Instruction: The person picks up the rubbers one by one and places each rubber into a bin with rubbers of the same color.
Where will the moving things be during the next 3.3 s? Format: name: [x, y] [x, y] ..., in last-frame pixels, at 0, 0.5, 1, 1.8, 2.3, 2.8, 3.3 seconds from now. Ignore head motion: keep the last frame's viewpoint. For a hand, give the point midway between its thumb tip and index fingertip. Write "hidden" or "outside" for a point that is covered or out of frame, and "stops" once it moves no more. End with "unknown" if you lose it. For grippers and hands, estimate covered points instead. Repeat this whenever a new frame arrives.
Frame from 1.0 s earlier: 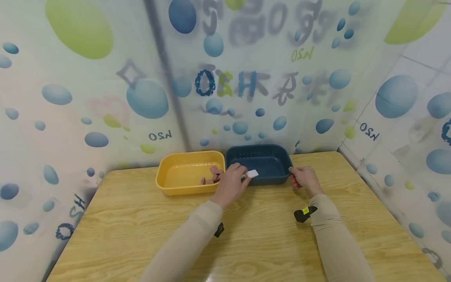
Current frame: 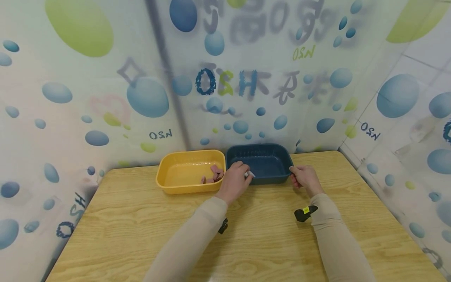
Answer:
left hand: [248, 174] [248, 172] [243, 172] [229, 174] [218, 177] [209, 176] unknown

